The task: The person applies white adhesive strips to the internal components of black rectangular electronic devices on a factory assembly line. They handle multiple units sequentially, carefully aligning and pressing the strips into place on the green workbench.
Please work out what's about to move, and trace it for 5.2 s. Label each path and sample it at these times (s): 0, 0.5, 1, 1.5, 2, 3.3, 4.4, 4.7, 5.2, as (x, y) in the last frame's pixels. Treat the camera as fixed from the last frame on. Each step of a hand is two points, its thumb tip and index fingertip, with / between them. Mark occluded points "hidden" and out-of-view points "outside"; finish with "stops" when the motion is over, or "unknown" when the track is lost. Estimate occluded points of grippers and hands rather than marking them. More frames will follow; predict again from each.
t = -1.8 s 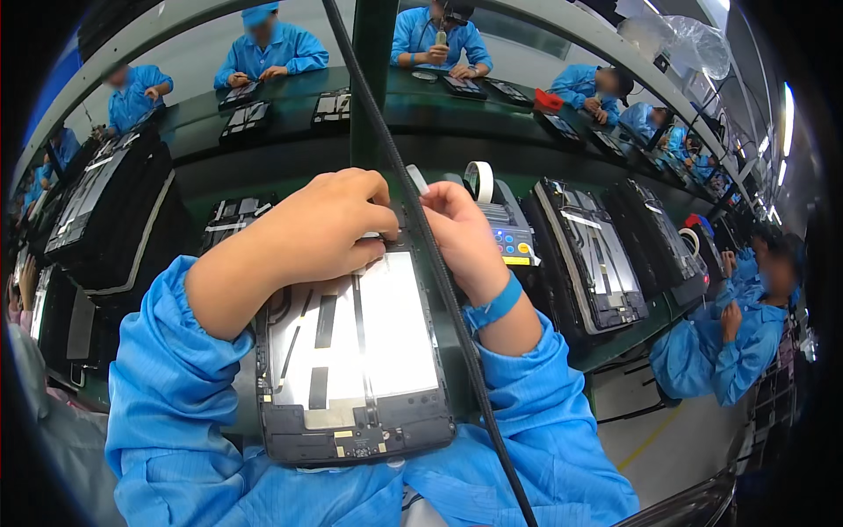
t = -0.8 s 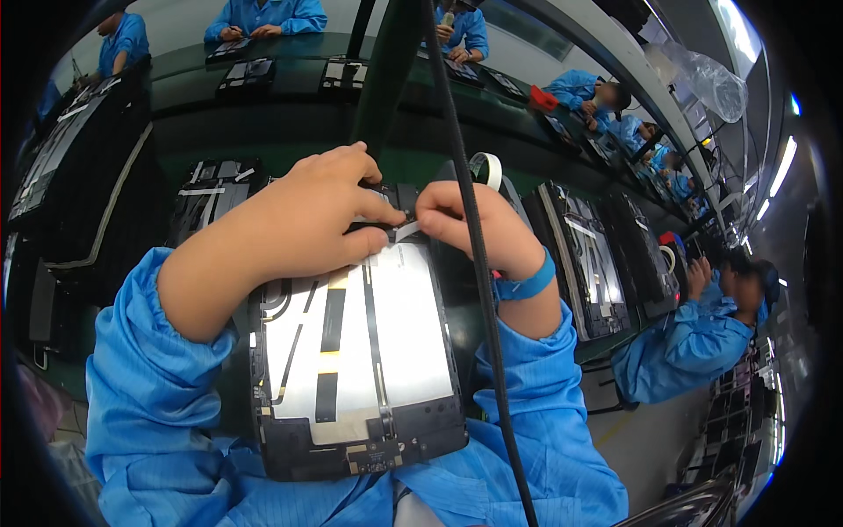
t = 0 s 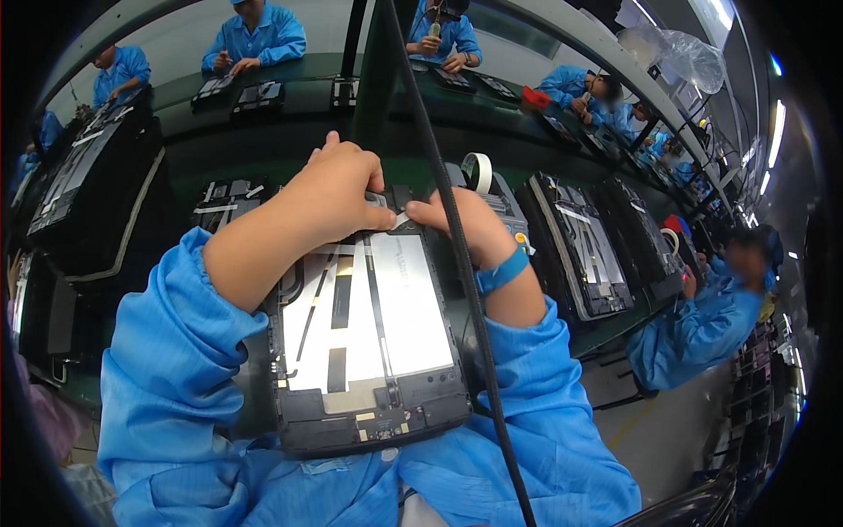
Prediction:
black tablet chassis with silver plate: (366, 320) (343, 306) (218, 218) stops
short white adhesive strip: (400, 220) (399, 186) (257, 170) (252, 180) stops
white adhesive strip: hidden hidden hidden hidden (482, 271) (340, 209) (304, 244) (305, 238) (310, 237)
short white adhesive strip: hidden hidden hidden hidden (490, 273) (332, 204) (286, 233) (313, 175) (310, 211)
left hand: (380, 217)/(372, 186) (269, 335)/(257, 274) (185, 224)/(192, 208) (186, 225)/(187, 210) (268, 305)/(277, 267) (297, 281)/(288, 252) (299, 284)/(301, 253) stops
right hand: (408, 211)/(428, 222) (466, 349)/(424, 251) (448, 389)/(413, 312) (477, 368)/(467, 342) (492, 266)/(492, 283) (342, 251)/(345, 233) (310, 235)/(308, 226) (317, 227)/(318, 200) (313, 225)/(328, 228)

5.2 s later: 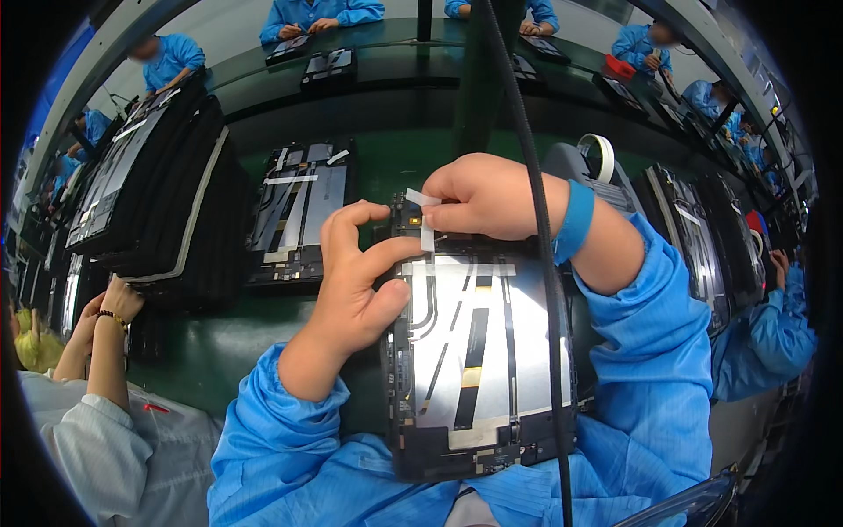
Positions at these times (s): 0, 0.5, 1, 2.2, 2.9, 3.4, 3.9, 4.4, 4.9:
white adhesive strip: (428, 235) (428, 221) hidden (471, 223) hidden hidden hidden hidden (423, 225)
short white adhesive strip: (421, 199) (420, 197) (426, 184) (541, 321) (563, 183) (520, 227) (520, 245) (521, 240) (531, 246)
left hand: (411, 290)/(417, 249) (406, 286)/(419, 246) (409, 286)/(419, 245) (525, 322)/(527, 307) (534, 268)/(551, 237) (502, 270)/(517, 242) (500, 252)/(507, 233) (515, 246)/(504, 223) (380, 312)/(374, 254)
right hand: (427, 217)/(442, 218) (432, 220)/(450, 216) (454, 217)/(426, 204) (560, 313)/(560, 302) (572, 202)/(566, 200) (527, 228)/(522, 192) (529, 233)/(533, 229) (529, 235)/(538, 230) (543, 345)/(550, 271)

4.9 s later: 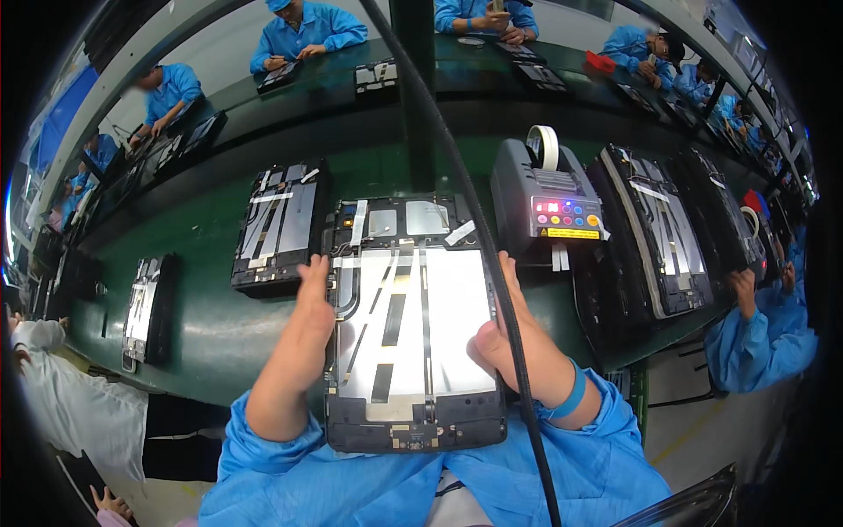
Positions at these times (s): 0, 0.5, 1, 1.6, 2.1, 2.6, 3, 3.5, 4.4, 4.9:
black tablet chassis with silver plate: (414, 319) (256, 222) (288, 211) (238, 245) (246, 320) (207, 407) (221, 401) (264, 372) (224, 320) (263, 208)
white adhesive strip: (358, 221) (227, 147) (272, 161) (191, 155) (182, 218) (219, 251) (245, 257) (263, 243) (242, 175) (239, 163)
short white adhesive strip: (460, 233) (300, 141) (326, 164) (303, 182) (326, 342) (377, 330) (386, 356) (403, 358) (293, 213) (294, 155)
left hand: (319, 291)/(329, 250) (213, 219)/(223, 180) (258, 204)/(258, 181) (178, 272)/(165, 197) (161, 393)/(137, 262) (197, 421)/(173, 280) (203, 433)/(181, 290) (202, 429)/(180, 287) (174, 321)/(167, 234) (231, 205)/(235, 183)
right hand: (471, 324)/(494, 259) (400, 337)/(396, 241) (485, 352)/(478, 306) (480, 349)/(472, 313) (359, 353)/(319, 328) (392, 341)/(371, 341) (403, 357)/(387, 359) (425, 356)/(417, 350) (478, 306)/(489, 209) (481, 346)/(477, 331)

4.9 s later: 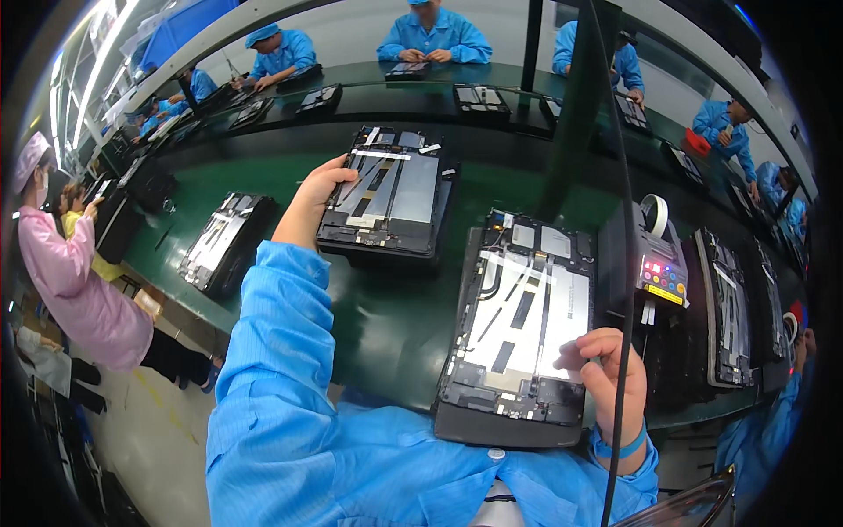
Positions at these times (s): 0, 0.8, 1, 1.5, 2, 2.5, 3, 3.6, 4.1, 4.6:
black tablet chassis with silver plate: (387, 188) (407, 197) (394, 191) (394, 191) (394, 191) (413, 182) (283, 230) (236, 243) (193, 231) (194, 231)
stack of black tablet chassis: (385, 250) (385, 250) (385, 250) (385, 250) (385, 250) (403, 215) (287, 262) (245, 264) (207, 251) (211, 244)
short stack of black tablet chassis: (227, 244) (227, 244) (227, 244) (227, 244) (227, 244) (227, 244) (227, 244) (202, 245) (177, 228) (173, 226)
short white adhesive strip: (429, 149) (450, 159) (443, 162) (443, 162) (443, 162) hidden hidden hidden hidden hidden
left hand: (356, 174)/(363, 155) (393, 183)/(396, 157) (432, 277)/(460, 254) (436, 268)/(450, 256) (426, 249)/(420, 234) (472, 214)/(469, 180) (341, 254)/(342, 225) (282, 281)/(294, 249) (233, 255)/(232, 236) (241, 272)/(236, 268)
right hand: (584, 369)/(584, 355) (577, 373)/(582, 366) (579, 368)/(583, 362) (582, 364)/(584, 360) (581, 366)/(582, 363) (591, 362)/(591, 361) (592, 357)/(592, 357) (597, 356)/(595, 355) (612, 359)/(615, 352) (604, 361)/(609, 336)

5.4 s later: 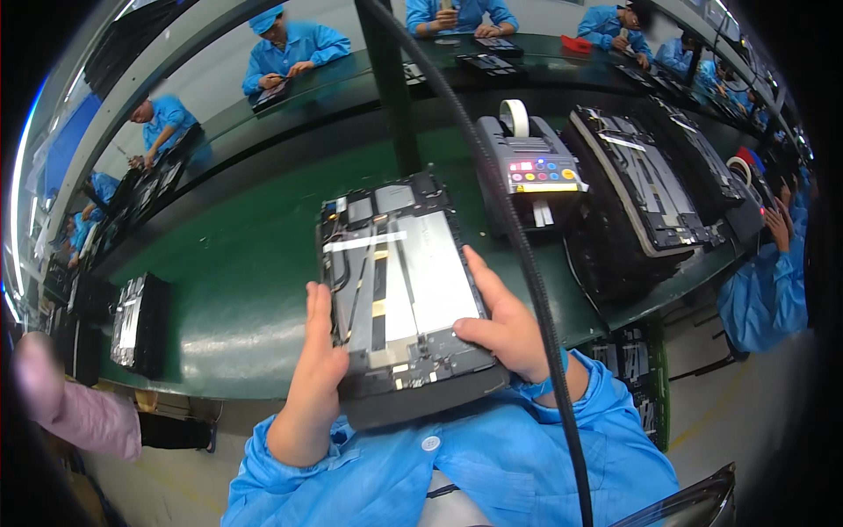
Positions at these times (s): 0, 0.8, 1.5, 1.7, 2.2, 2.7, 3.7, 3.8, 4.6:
white adhesive strip: (539, 213) (539, 213) (533, 207) (505, 221) (349, 295) (364, 191) (303, 227) (310, 227) (311, 223)
short white adhesive strip: (547, 212) (547, 212) (544, 206) (519, 220) (369, 301) (356, 178) (303, 235) (308, 209) (316, 199)
left hand: (334, 338)/(335, 283) (372, 428)/(325, 329) (348, 426)/(322, 344) (323, 389)/(305, 311) (347, 325)/(334, 315) (323, 265)/(315, 241) (338, 275)/(333, 257) stops
right hand: (451, 324)/(460, 256) (452, 406)/(450, 323) (531, 210)/(521, 223) (454, 291)/(454, 289) (363, 323)/(361, 281) (364, 239)/(360, 221) (335, 235)/(317, 220) (346, 230)/(315, 218) (345, 227)/(316, 214)

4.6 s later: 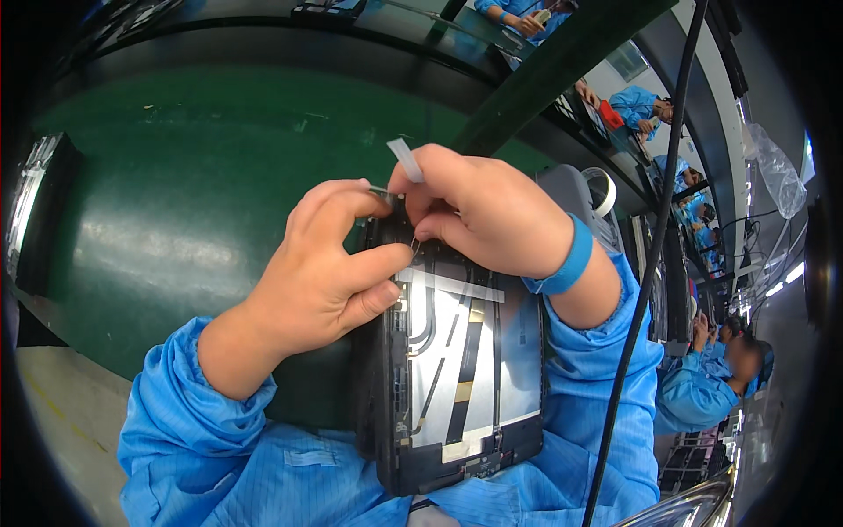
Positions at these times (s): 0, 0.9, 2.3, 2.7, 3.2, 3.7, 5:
white adhesive strip: (379, 190) (426, 230) hidden hidden (430, 213) (435, 225) hidden
short white adhesive strip: (406, 159) (414, 166) (470, 170) (468, 171) (491, 202) (509, 244) (623, 304)
right hand: (424, 222)/(403, 186) (423, 228)/(428, 205) (417, 210)/(432, 200) (452, 229)/(428, 199) (481, 263)/(453, 218) (463, 295)/(454, 229) (582, 294)/(572, 300)

